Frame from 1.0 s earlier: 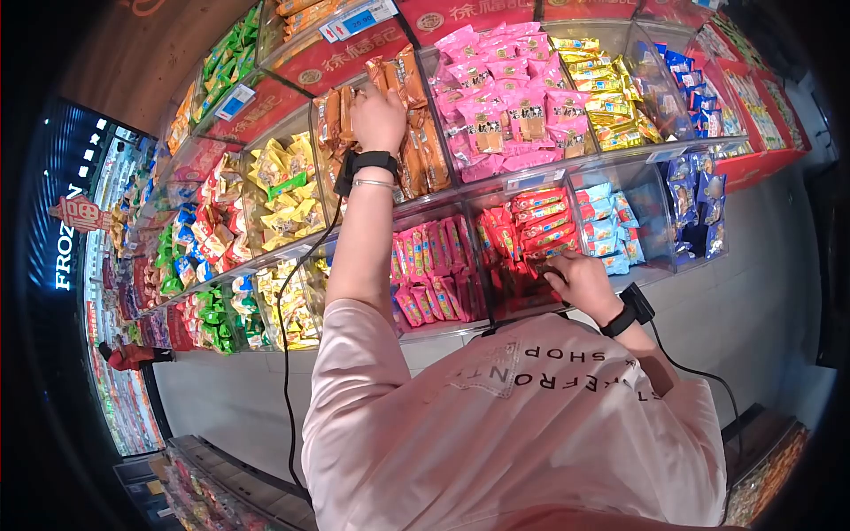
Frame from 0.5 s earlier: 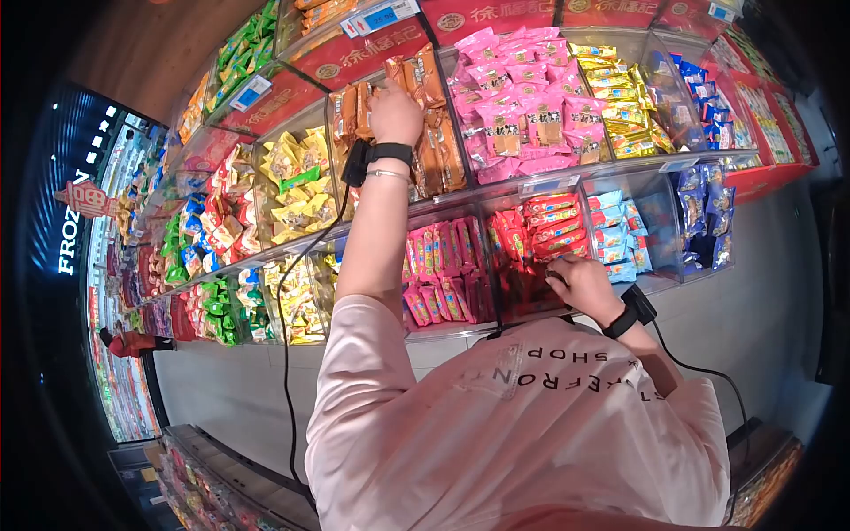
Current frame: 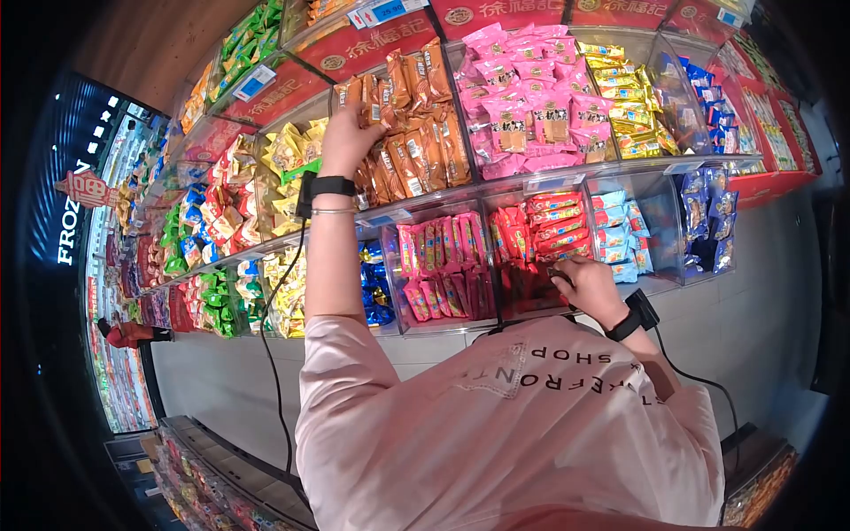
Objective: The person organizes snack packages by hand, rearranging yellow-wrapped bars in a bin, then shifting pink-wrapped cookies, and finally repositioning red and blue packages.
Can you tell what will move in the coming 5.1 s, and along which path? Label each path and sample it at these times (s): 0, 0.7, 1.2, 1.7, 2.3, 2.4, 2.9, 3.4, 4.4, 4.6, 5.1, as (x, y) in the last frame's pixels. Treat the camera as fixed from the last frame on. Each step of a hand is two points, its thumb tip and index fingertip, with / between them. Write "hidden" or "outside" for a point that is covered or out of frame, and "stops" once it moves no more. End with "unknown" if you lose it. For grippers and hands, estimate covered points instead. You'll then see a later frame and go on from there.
brown-wrapped snack bar: hidden hidden (400, 140) (375, 124) (377, 80) (381, 78) (380, 81) stops
brown-wrapped snack bar: hidden hidden hidden hidden hidden hidden hidden hidden (382, 154) (361, 153) (352, 85)
left hand: (376, 122)/(361, 108) (383, 113)/(382, 108) (450, 160)/(416, 151) (385, 132)/(379, 125) (389, 87)/(368, 84) (393, 83)/(374, 84) (387, 95)/(373, 85) (376, 110)/(373, 85) (408, 171)/(383, 172) (387, 153)/(361, 155) (365, 84)/(350, 89)

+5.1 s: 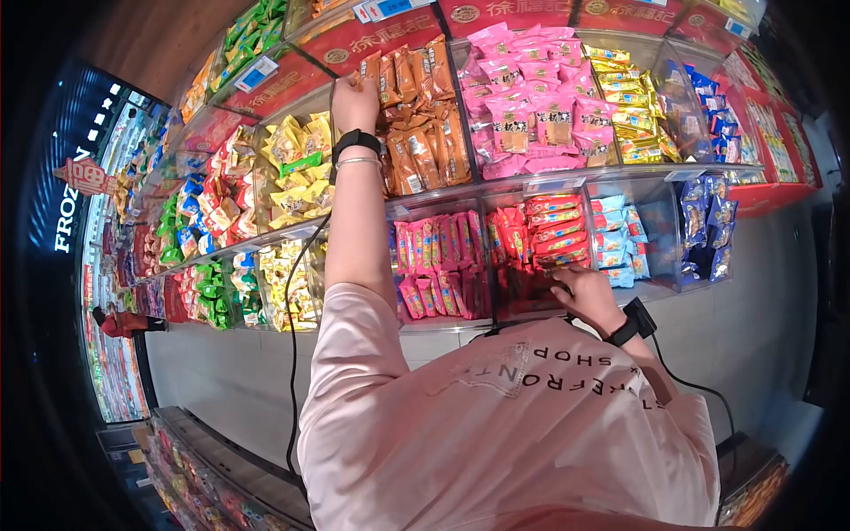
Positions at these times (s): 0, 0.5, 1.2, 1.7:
brown-wrapped snack bar: (355, 80) (353, 87) (354, 98) hidden
brown-wrapped snack bar: hidden hidden (351, 160) (345, 80)
left hand: (368, 79)/(353, 83) (362, 85)/(338, 84) (376, 172)/(359, 174) (344, 78)/(340, 89)

